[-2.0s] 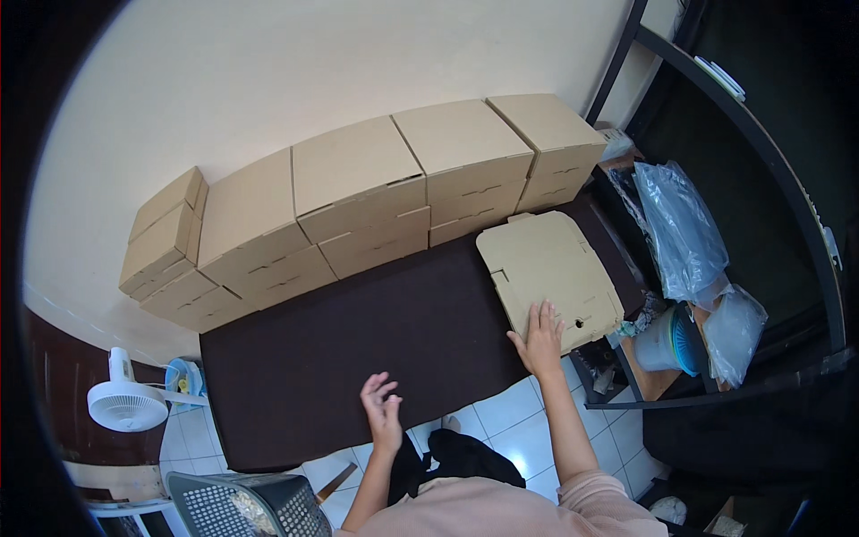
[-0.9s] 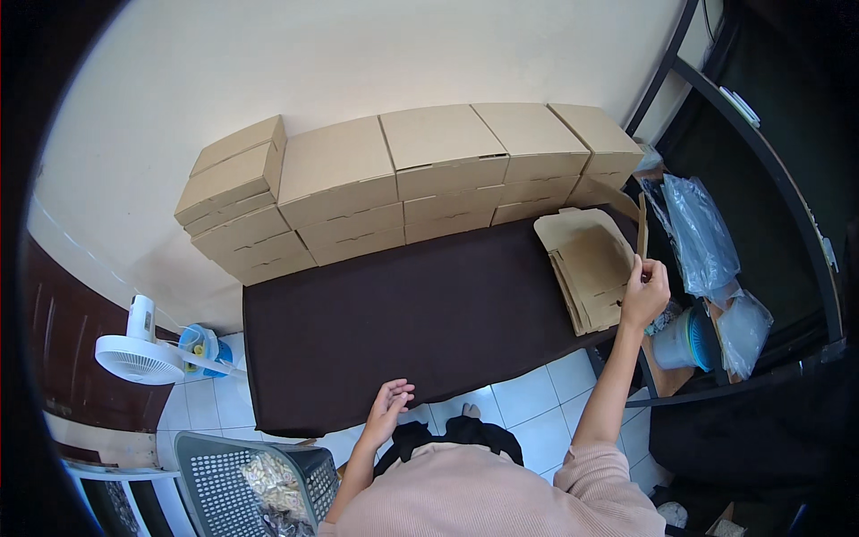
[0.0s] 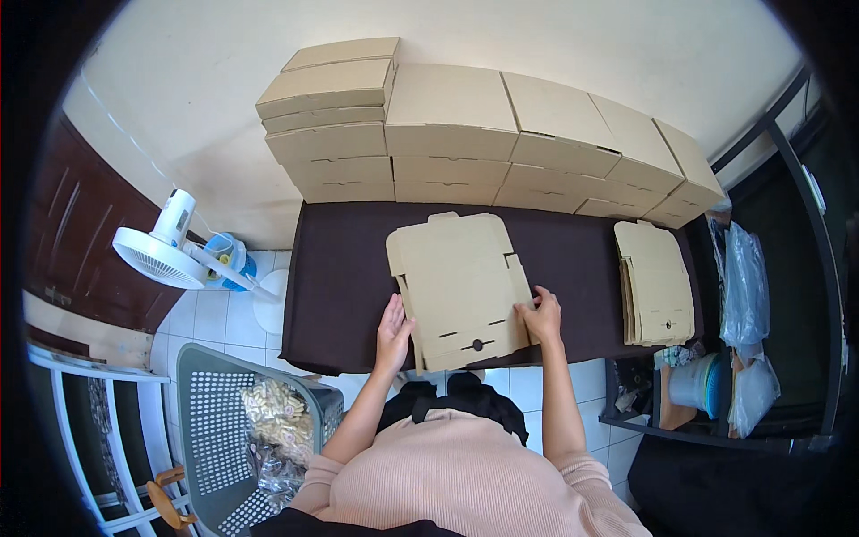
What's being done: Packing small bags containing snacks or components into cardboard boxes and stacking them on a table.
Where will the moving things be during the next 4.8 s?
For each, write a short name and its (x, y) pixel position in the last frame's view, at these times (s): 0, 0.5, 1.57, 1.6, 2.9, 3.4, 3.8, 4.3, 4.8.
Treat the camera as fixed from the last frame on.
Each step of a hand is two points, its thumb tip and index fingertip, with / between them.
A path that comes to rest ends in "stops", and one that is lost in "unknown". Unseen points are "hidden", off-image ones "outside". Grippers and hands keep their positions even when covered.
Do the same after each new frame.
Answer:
left hand: (412, 317)/(394, 295) (459, 338)/(425, 297) (419, 274)/(401, 245) (421, 274)/(404, 244) (403, 257)/(399, 239) (403, 262)/(394, 241) (405, 258)/(388, 231) (436, 380)/(439, 347) (427, 338)/(411, 317)
right hand: (522, 302)/(537, 289) (465, 324)/(493, 282) (485, 255)/(495, 234) (480, 257)/(489, 236) (475, 225)/(463, 204) (449, 258)/(455, 232) (455, 259)/(456, 229) (507, 366)/(508, 331) (500, 326)/(513, 298)

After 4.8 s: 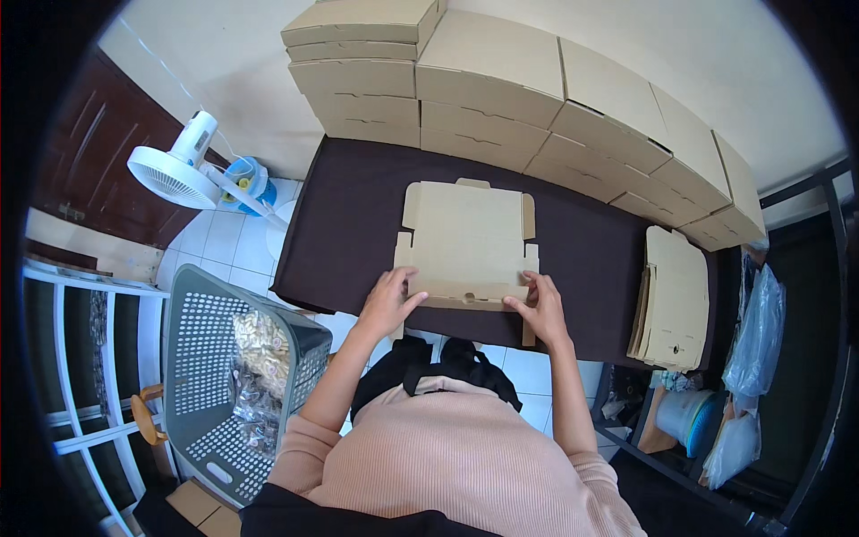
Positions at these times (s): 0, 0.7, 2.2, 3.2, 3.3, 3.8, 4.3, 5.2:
left hand: (424, 297)/(413, 272) (430, 301)/(435, 280) (398, 320)/(401, 293) (410, 319)/(413, 303) (406, 328)/(409, 310) (407, 291)/(413, 276) (413, 298)/(411, 281) (439, 299)/(440, 291)
right hand: (504, 302)/(524, 275) (503, 315)/(515, 292) (503, 345)/(512, 310) (493, 342)/(505, 311) (494, 342)/(505, 311) (509, 299)/(510, 293) (498, 309)/(505, 297) (481, 302)/(480, 296)

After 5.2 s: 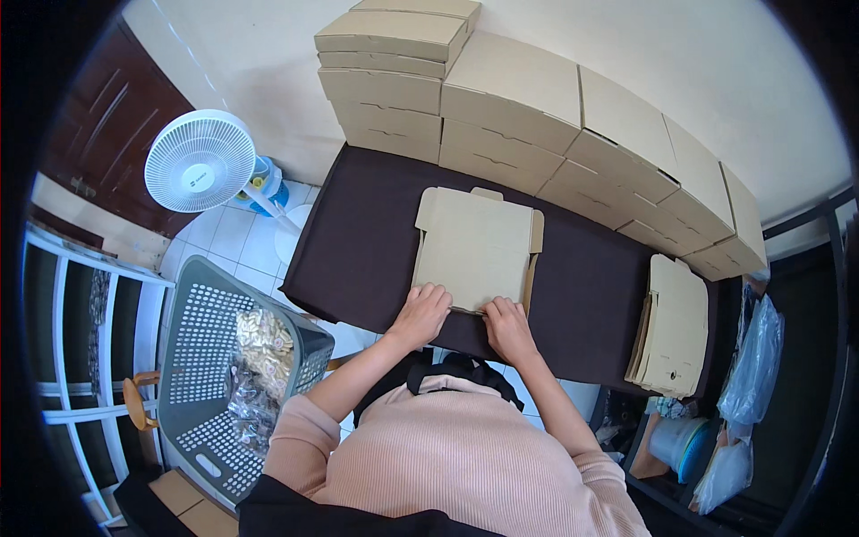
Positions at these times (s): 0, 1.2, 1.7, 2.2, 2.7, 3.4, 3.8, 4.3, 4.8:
brown cardboard folding box: (476, 252) (456, 253) stops
clear bag of white stick snacks: hidden (269, 363) (299, 355) (249, 355) (241, 335) (247, 313) (432, 281) (507, 285) (453, 305)
clear bag of dark round cookies: hidden (258, 417) (258, 417) (258, 417) (267, 421) (230, 358) (275, 293) (339, 268) (343, 273)
left hand: (445, 312)/(447, 305) (275, 382)/(264, 385) (347, 377)/(326, 357) (280, 357)/(281, 357) (292, 433)/(273, 423) (214, 382)/(216, 372) (241, 323)/(256, 295) (331, 284)/(323, 270) (395, 287)/(448, 304)
right hand: (486, 318)/(485, 312) (322, 380)/(301, 364) (310, 385)/(301, 363) (279, 373)/(272, 332) (270, 349)/(276, 330) (291, 320)/(292, 312) (449, 296)/(448, 280) (511, 293)/(508, 285) (463, 313)/(455, 288)

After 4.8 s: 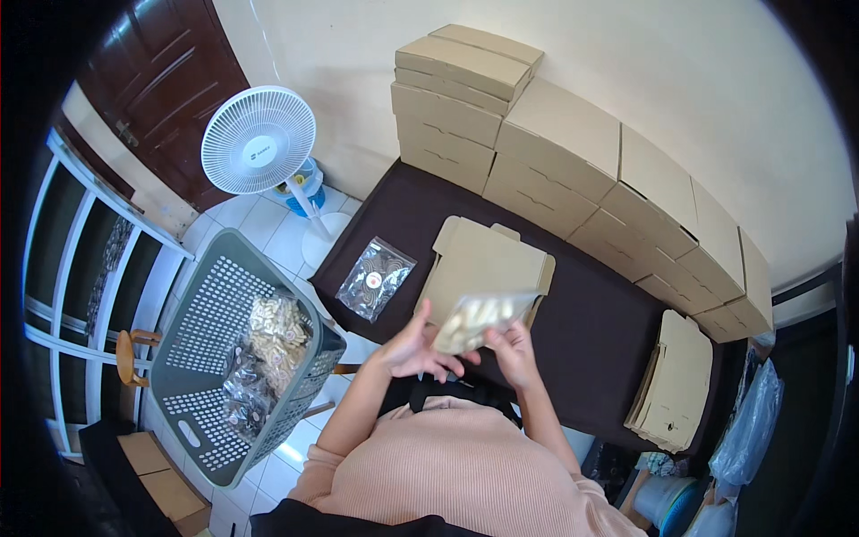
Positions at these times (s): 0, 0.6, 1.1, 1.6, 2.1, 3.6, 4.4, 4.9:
clear bag of white stick snacks: (481, 321) (461, 305) (449, 305) (479, 298) (457, 305) (449, 302) stops
clear bag of dark round cookies: (376, 279) (376, 279) (376, 279) (384, 276) (393, 262) (483, 315) (492, 315) (491, 316)
left hand: (425, 299)/(470, 325) (426, 286)/(447, 286) (417, 279)/(437, 266) (392, 317)/(360, 263) (409, 308)/(355, 247) (449, 338)/(467, 284) (464, 335)/(470, 296) (444, 294)/(437, 267)
right hand: (484, 334)/(480, 311) (514, 318)/(505, 304) (483, 307)/(479, 304) (503, 285)/(503, 293) (476, 298)/(513, 279) (494, 309)/(507, 290) (512, 326)/(537, 312) (532, 312)/(530, 309)

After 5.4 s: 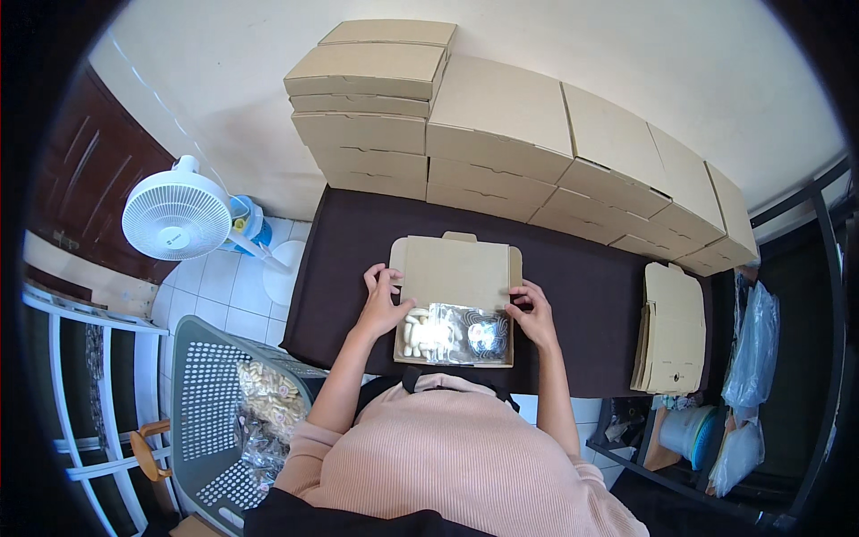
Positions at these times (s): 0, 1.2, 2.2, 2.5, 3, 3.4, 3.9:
brown cardboard folding box: (455, 301) (458, 318) (457, 334) (454, 338) (451, 285) (429, 278) (414, 304)
left hand: (412, 301)/(399, 272) (409, 306)/(396, 281) (402, 343)/(405, 316) (406, 369)/(404, 323) (409, 304)/(405, 269) (368, 322)/(314, 182) (391, 336)/(435, 248)
right hand: (504, 308)/(512, 290) (507, 318)/(516, 305) (514, 339)/(517, 318) (492, 381)/(511, 334) (498, 318)/(512, 294) (493, 322)/(577, 345) (430, 367)/(484, 204)

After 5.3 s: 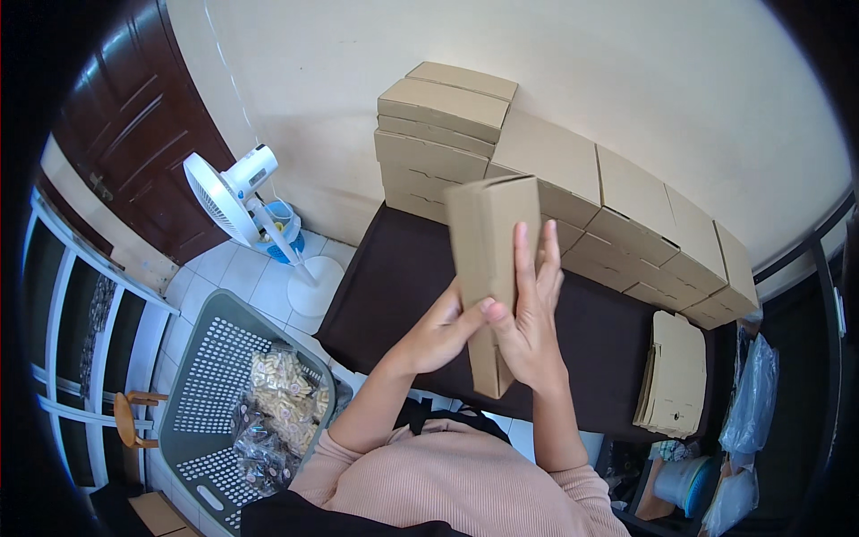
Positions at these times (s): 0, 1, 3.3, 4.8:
brown cardboard folding box: (494, 275) (478, 244) (552, 129) (552, 129)
flat brown cardboard box blank: (675, 375) (675, 375) (669, 373) (481, 324)
left hand: (487, 297)/(485, 252) (420, 246)/(419, 224) outside/(258, 512) (422, 323)/(427, 318)
right hand: (475, 305)/(519, 226) (521, 292)/(529, 271) (627, 402)/(649, 397) (531, 362)/(553, 349)

